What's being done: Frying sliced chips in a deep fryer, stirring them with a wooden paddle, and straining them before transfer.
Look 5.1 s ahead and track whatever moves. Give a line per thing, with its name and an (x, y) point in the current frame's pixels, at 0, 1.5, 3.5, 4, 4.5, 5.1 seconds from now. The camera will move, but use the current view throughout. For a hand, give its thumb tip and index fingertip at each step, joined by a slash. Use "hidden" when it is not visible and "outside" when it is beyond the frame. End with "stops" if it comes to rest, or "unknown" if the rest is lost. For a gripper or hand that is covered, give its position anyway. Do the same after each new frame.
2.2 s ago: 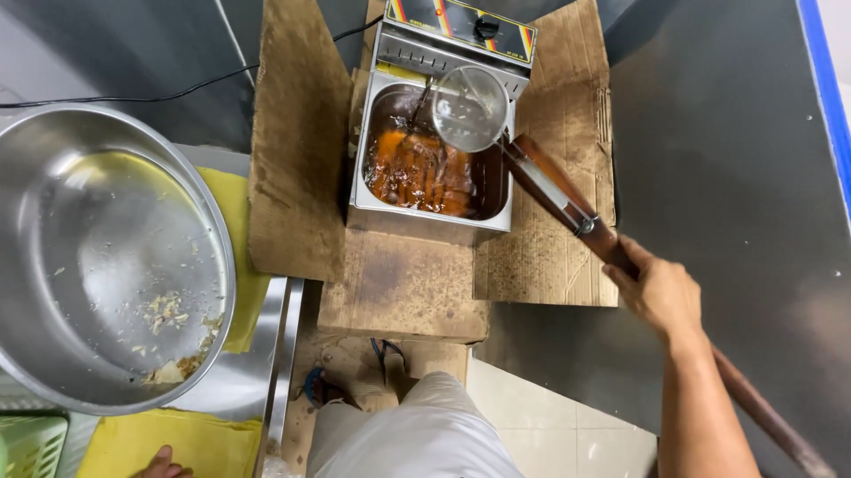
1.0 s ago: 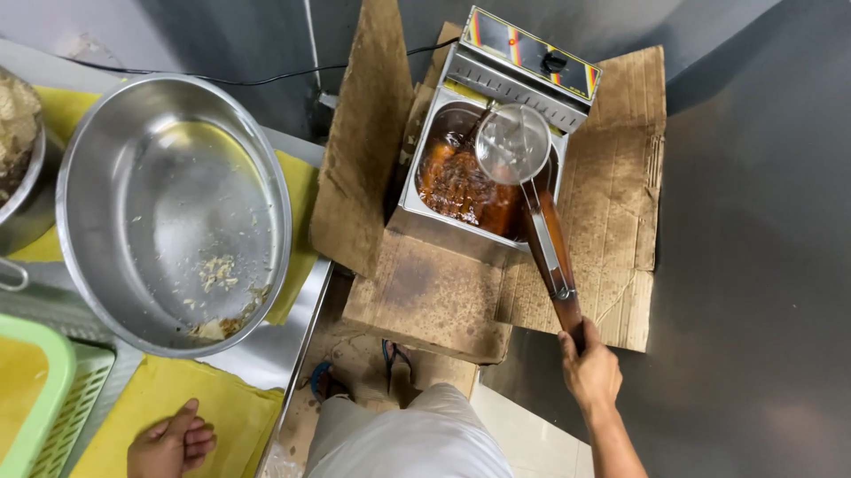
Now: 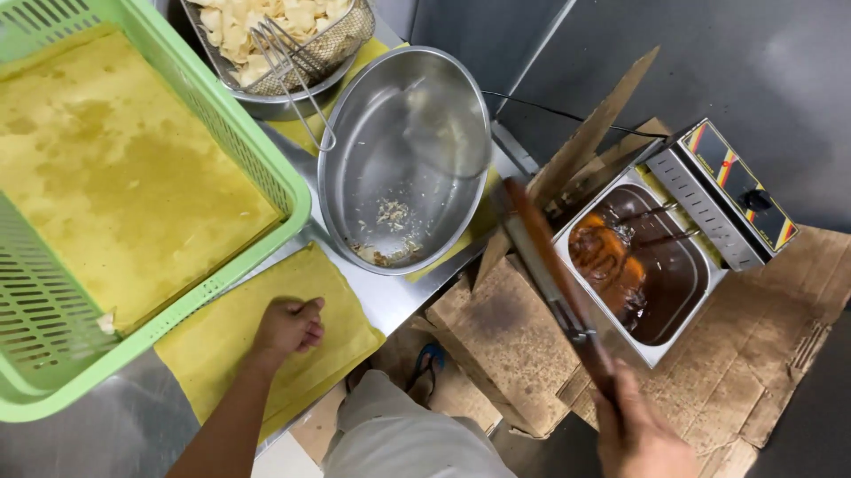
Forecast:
mesh skimmer with long wooden paddle handle: (580, 332) (550, 327) (535, 332) (648, 348) (573, 314) (476, 271)
right hand: (594, 399)/(620, 358) (581, 394)/(601, 357) (551, 392)/(540, 371) (633, 400)/(630, 386) unknown

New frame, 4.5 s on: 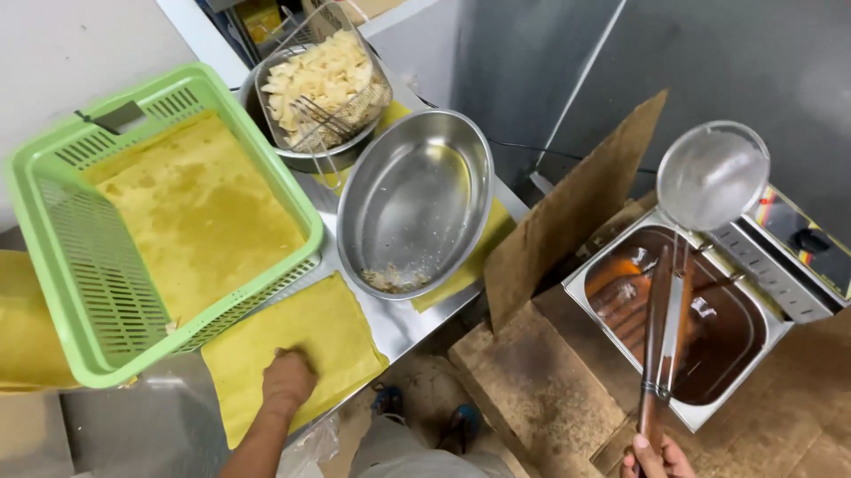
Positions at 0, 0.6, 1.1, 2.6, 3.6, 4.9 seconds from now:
mesh skimmer with long wooden paddle handle: (559, 351) (451, 300) (417, 293) (435, 310) (377, 247) (390, 246)
wire fryer basket of chips: (323, 90) (323, 90) (323, 90) (308, 58) (286, 53) (678, 196)
left hand: (298, 375)/(297, 367) (304, 379)/(300, 349) (314, 379)/(298, 352) (266, 93)/(286, 109) (251, 98)/(266, 120) (594, 294)/(574, 297)

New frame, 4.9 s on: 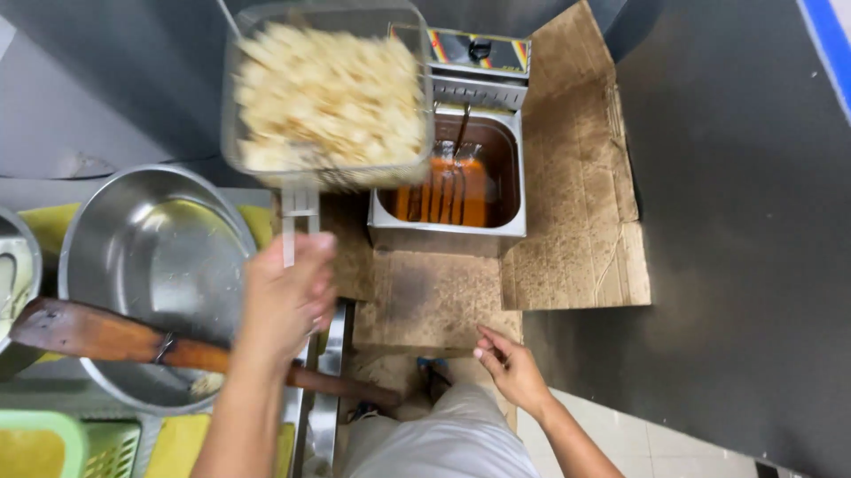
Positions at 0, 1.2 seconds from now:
wire fryer basket of chips: (330, 100) (476, 152)
left hand: (328, 240)/(320, 255) (486, 369)/(486, 353)
right hand: (478, 352)/(478, 326) (530, 381)/(529, 366)

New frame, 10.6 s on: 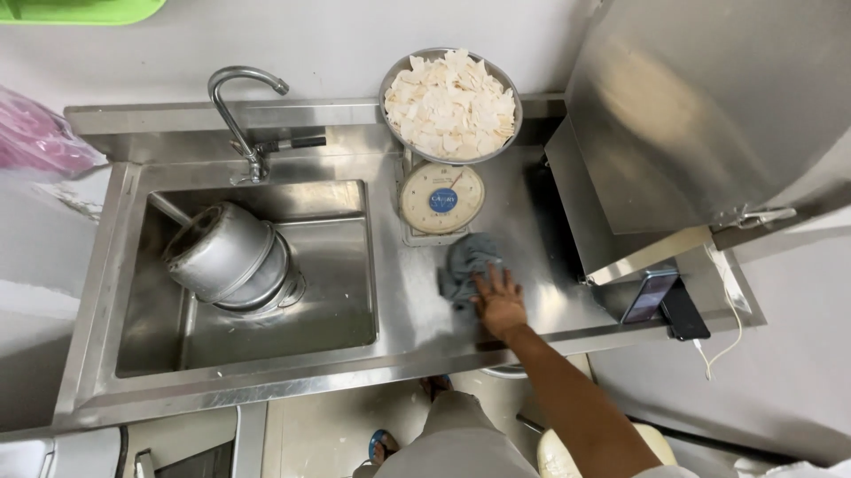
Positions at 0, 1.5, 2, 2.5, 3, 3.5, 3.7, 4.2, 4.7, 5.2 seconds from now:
grey cloth: (469, 270) (500, 293) (519, 306) (519, 306) (519, 306) (519, 306) (519, 306) (519, 306) hidden hidden
round metal pan of raw sliced chips: (449, 106) (449, 106) (446, 108) (469, 103) (375, 300) (331, 443) (347, 470) outside outside outside
right hand: (474, 298)/(475, 276) (509, 318)/(511, 304) (488, 155)/(495, 148) (499, 165)/(506, 145) (432, 339)/(416, 309) (400, 456)/(389, 421) (409, 417)/(397, 391) outside outside outside

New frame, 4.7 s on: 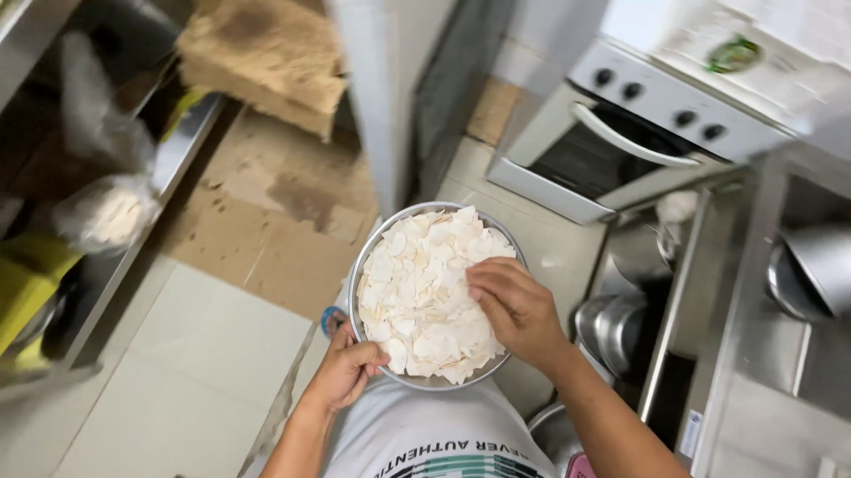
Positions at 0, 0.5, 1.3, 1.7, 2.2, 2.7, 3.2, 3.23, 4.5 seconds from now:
round metal pan of raw sliced chips: (436, 295) (207, 261) outside outside outside outside stops
left hand: (384, 357)/(378, 331) (151, 347)/(150, 317) outside outside outside outside outside outside outside
right hand: (469, 296)/(464, 283) (172, 240)/(126, 232) outside outside outside outside outside outside outside

